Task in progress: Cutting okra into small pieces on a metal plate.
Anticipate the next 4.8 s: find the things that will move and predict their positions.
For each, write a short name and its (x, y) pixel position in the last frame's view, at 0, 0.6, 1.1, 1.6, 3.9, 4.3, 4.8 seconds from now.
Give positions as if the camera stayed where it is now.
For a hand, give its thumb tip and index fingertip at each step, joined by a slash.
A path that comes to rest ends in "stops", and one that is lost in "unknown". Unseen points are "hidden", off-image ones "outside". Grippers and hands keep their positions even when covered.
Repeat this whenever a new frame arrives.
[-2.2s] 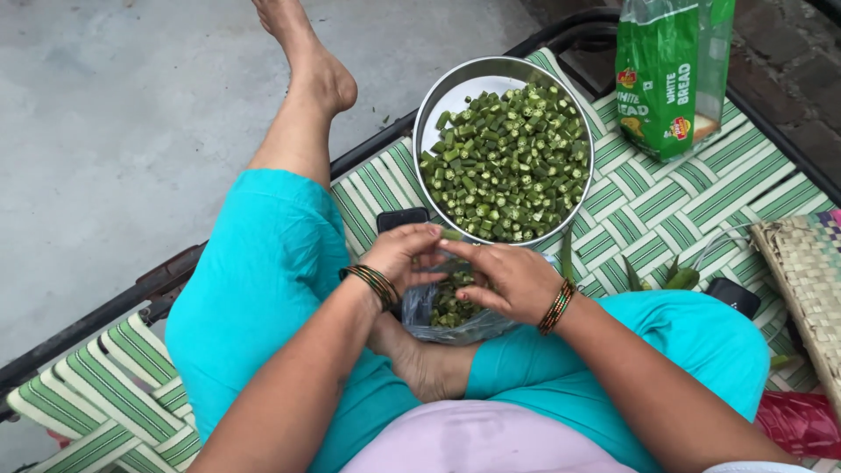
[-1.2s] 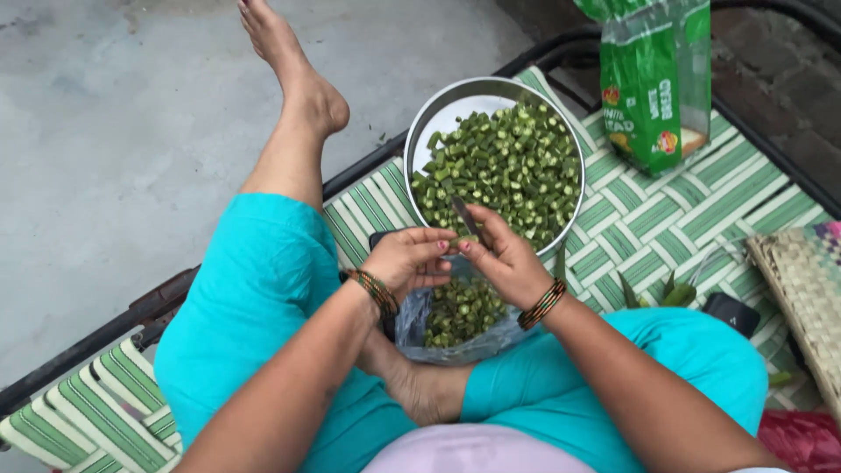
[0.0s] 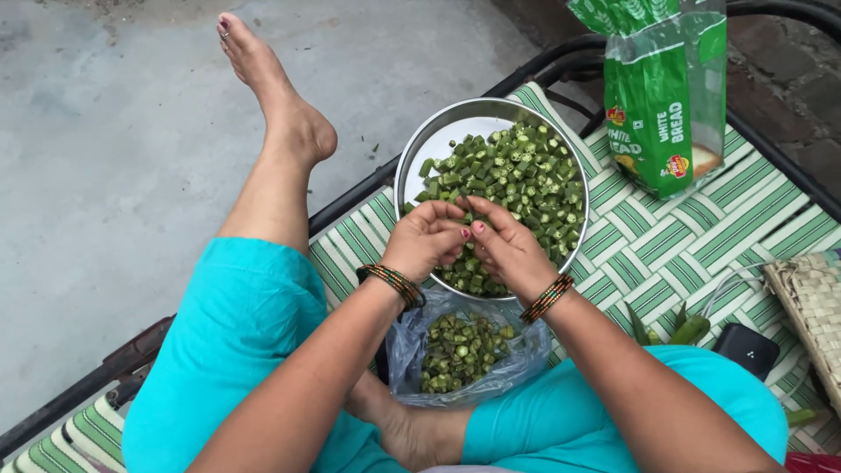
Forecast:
small knife with light blue handle: (468, 214) (447, 234) (561, 187) (557, 312) hidden outside (518, 298)
woven straw hand fan: (812, 315) (812, 315) (812, 315) (812, 315) (569, 105) outside outside
left hand: (464, 231)/(460, 217) (427, 193)/(425, 179) (461, 265)/(472, 255) (437, 363)/(438, 350) outside outside/(388, 444) outside
right hand: (478, 225)/(463, 201) (471, 253)/(466, 216) (562, 218)/(578, 189) (556, 343)/(579, 325) (704, 409)/(706, 357) outside (516, 328)/(514, 307)

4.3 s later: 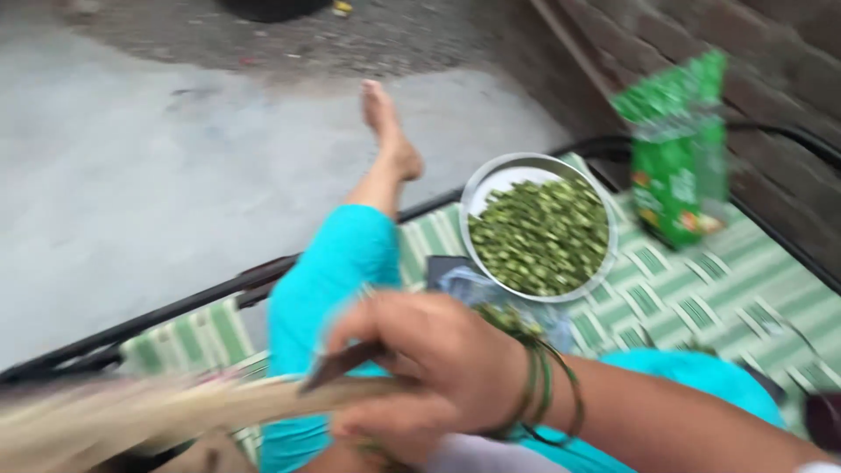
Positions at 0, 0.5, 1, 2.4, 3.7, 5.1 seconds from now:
small knife with light blue handle: (342, 364) (513, 243) (472, 292) (447, 252) (475, 261) (493, 181)
woven straw hand fan: (158, 414) (138, 257) hidden hidden hidden hidden
green okra pod: (548, 254) (548, 254) hidden (459, 266) (429, 251) (487, 189)
left hand: (393, 369)/(395, 341) (95, 274)/(119, 253) (325, 120)/(321, 119) (443, 246)/(450, 250) (433, 260)/(431, 244) (473, 198)/(482, 183)
right hand: (356, 411)/(336, 344) (509, 265)/(509, 252) (474, 316)/(484, 295) (454, 272)/(442, 237) (462, 291)/(442, 253) (485, 197)/(494, 170)

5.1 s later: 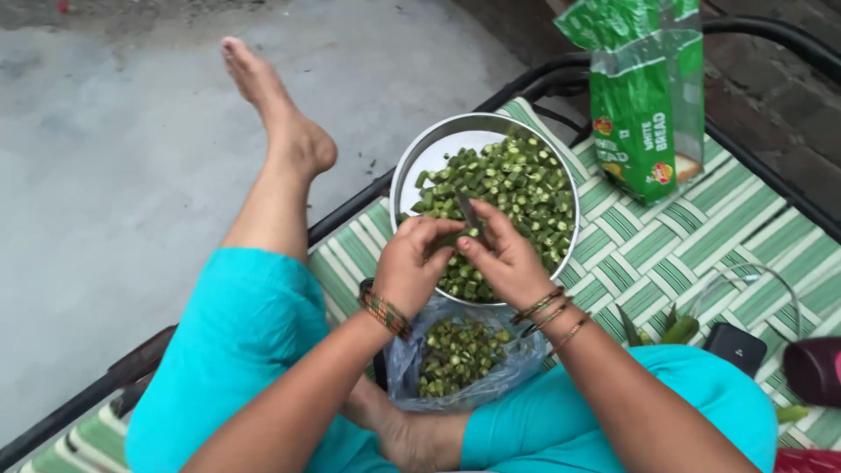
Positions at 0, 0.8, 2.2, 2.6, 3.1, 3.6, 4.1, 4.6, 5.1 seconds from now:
small knife with light blue handle: (470, 217) (455, 222) (464, 222) (450, 227) (492, 272) (586, 254) (602, 300) (694, 271) (630, 303)
green okra pod: (465, 235) (449, 238) (449, 239) (445, 241) hidden hidden hidden hidden hidden
left hand: (449, 249)/(458, 228) (442, 248)/(448, 231) (439, 247)/(432, 226) (443, 251)/(435, 229) (439, 243)/(444, 226) (397, 242)/(399, 222) (397, 244)/(404, 234) stops
right hand: (464, 243)/(470, 199) (451, 246)/(455, 207) (448, 248)/(461, 203) (450, 245)/(448, 213) (489, 217)/(476, 196) (580, 281)/(595, 269) (599, 329)/(628, 321) (686, 288)/(694, 287) (623, 331)/(643, 305)

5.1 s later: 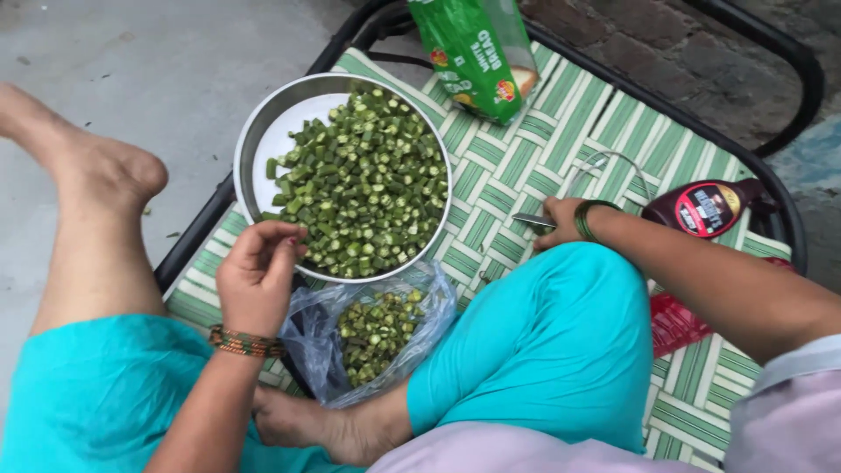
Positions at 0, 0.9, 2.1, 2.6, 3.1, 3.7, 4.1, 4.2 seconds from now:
small knife with light blue handle: (535, 221) (533, 201) (485, 180) (416, 237) (372, 292) (394, 239) hidden hidden
pair of long okra pods: hidden hidden hidden hidden (358, 252) (361, 247) (373, 233) (373, 234)
small bunch of okra pods: (550, 232) (547, 238) (495, 195) (544, 184) stops
left hand: (288, 240)/(291, 230) (291, 239)/(295, 227) (288, 238)/(291, 228) (369, 271)/(409, 285) (355, 276)/(357, 258) (335, 268)/(348, 231) (348, 254)/(351, 250) (347, 255)/(353, 250)
right hand: (535, 248)/(546, 218) (539, 239)/(544, 207) (494, 207)/(503, 177) (432, 265)/(418, 226) (394, 302)/(365, 281) (388, 254)/(377, 234) (395, 229)/(395, 214) (395, 228)/(399, 209)

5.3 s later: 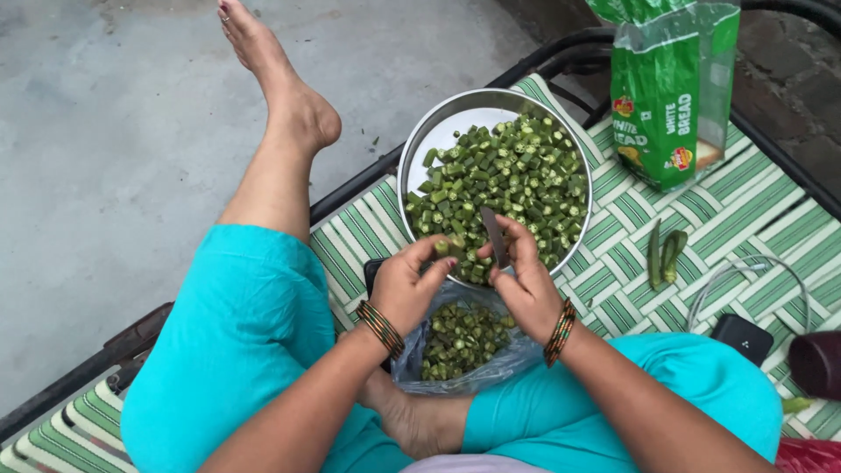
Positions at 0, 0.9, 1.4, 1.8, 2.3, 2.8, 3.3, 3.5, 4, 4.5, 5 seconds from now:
small knife with light blue handle: (494, 238) (474, 292) (494, 374) (490, 305) (465, 308) (458, 315) (450, 325) (445, 329) (455, 313) (477, 274) (467, 193)
pair of long okra pods: (449, 247) (440, 273) (434, 287) (439, 294) (464, 317) (457, 329) (458, 332) (450, 331) (412, 279) (437, 280) (449, 211)
left hand: (450, 261)/(450, 244) (470, 324)/(469, 309) (429, 275)/(434, 275) (431, 278)/(439, 281) (446, 292)/(450, 280) (450, 287)/(465, 287) (445, 291)/(446, 305) (439, 282)/(434, 304) (397, 247)/(398, 266) (420, 242)/(424, 267) (436, 183)/(436, 200)
right hand: (497, 273)/(495, 222) (481, 317)/(479, 285) (490, 323)/(474, 317) (478, 329)/(489, 290) (463, 336)/(470, 290) (459, 347)/(463, 301) (458, 347)/(454, 310) (458, 347)/(450, 315) (451, 361)/(464, 291) (461, 323)/(480, 246) (467, 213)/(458, 182)

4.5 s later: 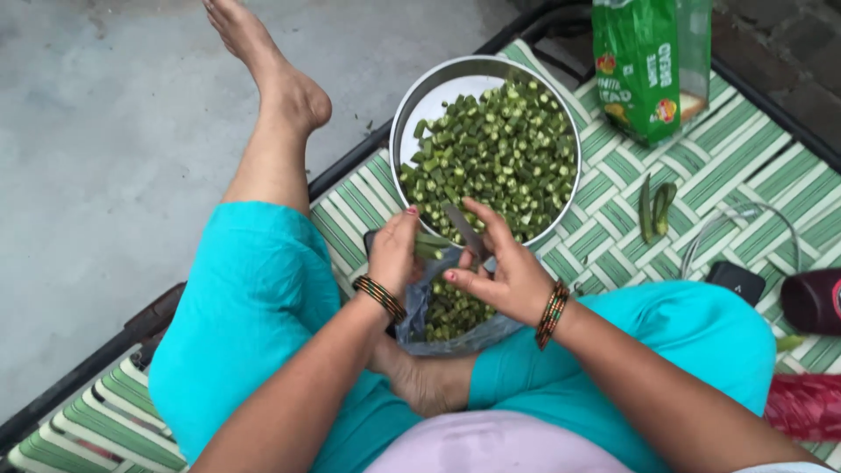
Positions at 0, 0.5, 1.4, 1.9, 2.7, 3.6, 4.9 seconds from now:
small knife with light blue handle: (465, 231) (451, 155) (448, 153) (434, 163) (436, 159) (438, 158) (487, 113)
pair of long okra pods: (430, 244) (436, 176) (432, 170) (437, 178) (439, 183) (440, 182) hidden
left hand: (411, 209)/(416, 233) (422, 150)/(424, 168) (413, 153)/(425, 164) (420, 159)/(432, 169) (427, 166)/(445, 172) (428, 167)/(437, 172) (458, 204)/(452, 155)
right hand: (452, 278)/(466, 205) (452, 174)/(443, 146) (441, 176)/(439, 145) (439, 185)/(433, 156) (430, 187)/(435, 141) (430, 191)/(440, 144) (469, 150)/(488, 111)

